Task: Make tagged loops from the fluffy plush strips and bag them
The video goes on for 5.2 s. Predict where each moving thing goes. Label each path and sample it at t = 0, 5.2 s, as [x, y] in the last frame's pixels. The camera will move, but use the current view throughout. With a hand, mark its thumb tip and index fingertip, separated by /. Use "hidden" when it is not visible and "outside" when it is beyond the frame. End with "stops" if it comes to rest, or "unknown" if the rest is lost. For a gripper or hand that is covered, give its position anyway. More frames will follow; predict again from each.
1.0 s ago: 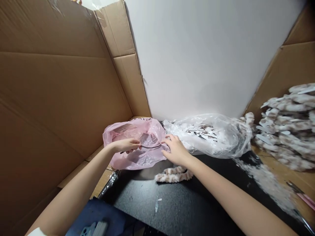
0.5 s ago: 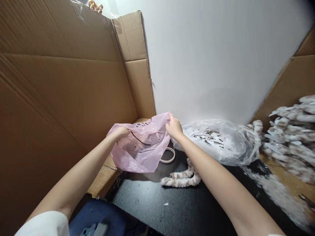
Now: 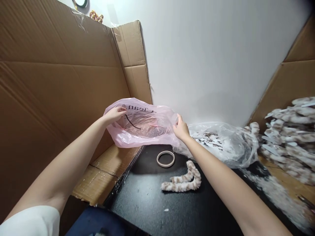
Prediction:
pink plastic bag: [142, 123] [140, 148]
thin black strip: [132, 123] [146, 145]
right hand: [174, 126]/[177, 115] [170, 145]/[167, 141]

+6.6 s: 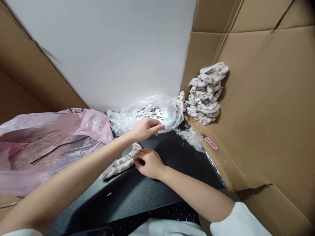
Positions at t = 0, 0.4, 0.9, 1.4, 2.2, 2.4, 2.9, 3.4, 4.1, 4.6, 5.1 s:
fluffy white and brown plush strip: [127, 163] [127, 161] [148, 149] [136, 148] [117, 140] [127, 138] [130, 164] [135, 170] [136, 182] [137, 186] [136, 196]
left hand: [165, 127]/[163, 131] [133, 150]/[131, 148] [136, 153]/[132, 153] [98, 129]/[95, 134] [75, 126]/[67, 131] [90, 130]/[86, 128] [118, 139]/[115, 147] [130, 149]/[134, 142] [137, 149]/[133, 156] [138, 151]/[133, 157] [142, 156]/[134, 162]
right hand: [136, 161]/[133, 162] [138, 154]/[139, 148] [145, 139]/[144, 142] [144, 149]/[145, 155] [144, 155]/[138, 153] [150, 145]/[146, 143] [142, 148]/[143, 148] [147, 139]/[146, 141] [137, 154]/[137, 156] [138, 153]/[138, 146] [139, 147]/[139, 150]

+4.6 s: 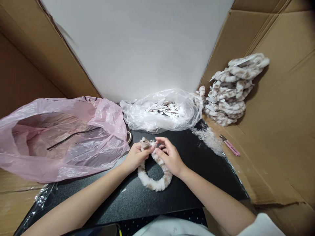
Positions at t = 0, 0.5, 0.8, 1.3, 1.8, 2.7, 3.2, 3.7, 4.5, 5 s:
fluffy white and brown plush strip: [155, 186] [154, 196] [154, 189] [160, 169] [154, 180] [157, 177] [158, 177] [157, 178] [158, 180] [158, 181]
small white tag: hidden hidden hidden hidden hidden hidden [171, 121] [160, 148] hidden hidden
left hand: [155, 148]/[149, 154] [159, 154]/[150, 158] [155, 148]/[151, 150] [134, 127]/[129, 135] [143, 133]/[141, 141] [147, 139]/[146, 146] [150, 141]/[151, 149] [155, 149]/[152, 156] [156, 150]/[152, 158] [157, 152]/[154, 160]
right hand: [155, 150]/[154, 143] [157, 145]/[155, 147] [151, 151]/[153, 144] [152, 150]/[153, 158] [149, 167]/[150, 161] [162, 110]/[165, 107] [165, 121]/[167, 125] [159, 147]/[161, 151] [155, 154]/[155, 150] [155, 155]/[157, 155]

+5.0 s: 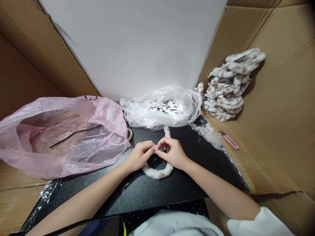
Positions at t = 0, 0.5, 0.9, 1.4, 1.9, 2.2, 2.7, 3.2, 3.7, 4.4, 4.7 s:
fluffy white and brown plush strip: [159, 174] [160, 173] [158, 173] [159, 171] [158, 172] [157, 170] [156, 166] [156, 167] stops
left hand: [157, 147]/[155, 155] [157, 145]/[155, 152] [156, 145]/[156, 150] [156, 145]/[156, 148] [159, 148]/[161, 147] [158, 146]/[160, 147] [158, 145]/[158, 149] stops
right hand: [156, 150]/[158, 150] [162, 140]/[165, 138] [160, 148]/[158, 149] [159, 147]/[158, 142] [159, 147]/[155, 148] [161, 145]/[157, 144] [158, 146]/[153, 143] [161, 148]/[152, 141] [159, 146]/[157, 144] stops

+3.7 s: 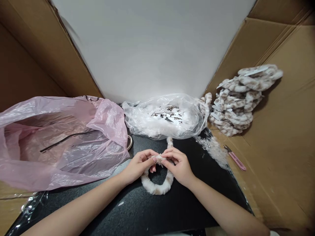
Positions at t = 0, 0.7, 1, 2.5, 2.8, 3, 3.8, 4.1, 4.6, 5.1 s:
fluffy white and brown plush strip: [157, 189] [158, 190] [158, 190] [156, 191] [156, 192] [155, 192] [155, 188] [156, 182] [157, 171] [154, 180]
small white tag: hidden hidden hidden hidden hidden hidden [159, 151] [155, 148] [157, 157] [159, 166]
left hand: [159, 158]/[159, 159] [160, 165]/[160, 160] [161, 165]/[159, 161] [161, 160]/[156, 171] [161, 161]/[156, 171] [160, 161]/[156, 170] [153, 151]/[153, 163] [148, 147]/[146, 155] [147, 148]/[140, 155] [156, 160]/[152, 169]
right hand: [162, 161]/[160, 158] [162, 161]/[159, 160] [162, 162]/[159, 160] [164, 158]/[162, 157] [165, 157]/[166, 155] [164, 158]/[163, 157] [144, 183]/[150, 176] [146, 180]/[149, 185] [176, 173]/[178, 177] [153, 159]/[153, 158]

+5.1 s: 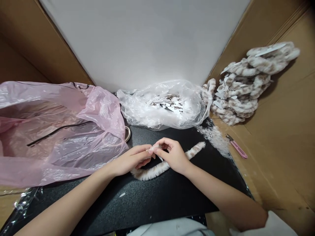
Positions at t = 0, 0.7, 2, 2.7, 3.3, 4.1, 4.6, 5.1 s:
white tape roll: [125, 134] [125, 134] [157, 151] [151, 143] [149, 140] [139, 132] [141, 136] [110, 122]
small white tag: [160, 157] [166, 149] hidden hidden hidden [159, 154] stops
left hand: [156, 151]/[152, 160] [148, 144]/[146, 140] [152, 158]/[153, 152] [153, 157]/[149, 162] [152, 154]/[147, 156] [138, 142]/[140, 144] [142, 141]/[141, 147] [129, 127]/[125, 136]
right hand: [153, 150]/[153, 149] [165, 149]/[164, 150] [165, 152]/[163, 143] [159, 151]/[165, 151] [160, 159]/[170, 153] [202, 139]/[201, 133] [155, 143]/[158, 145] [171, 152]/[170, 157]

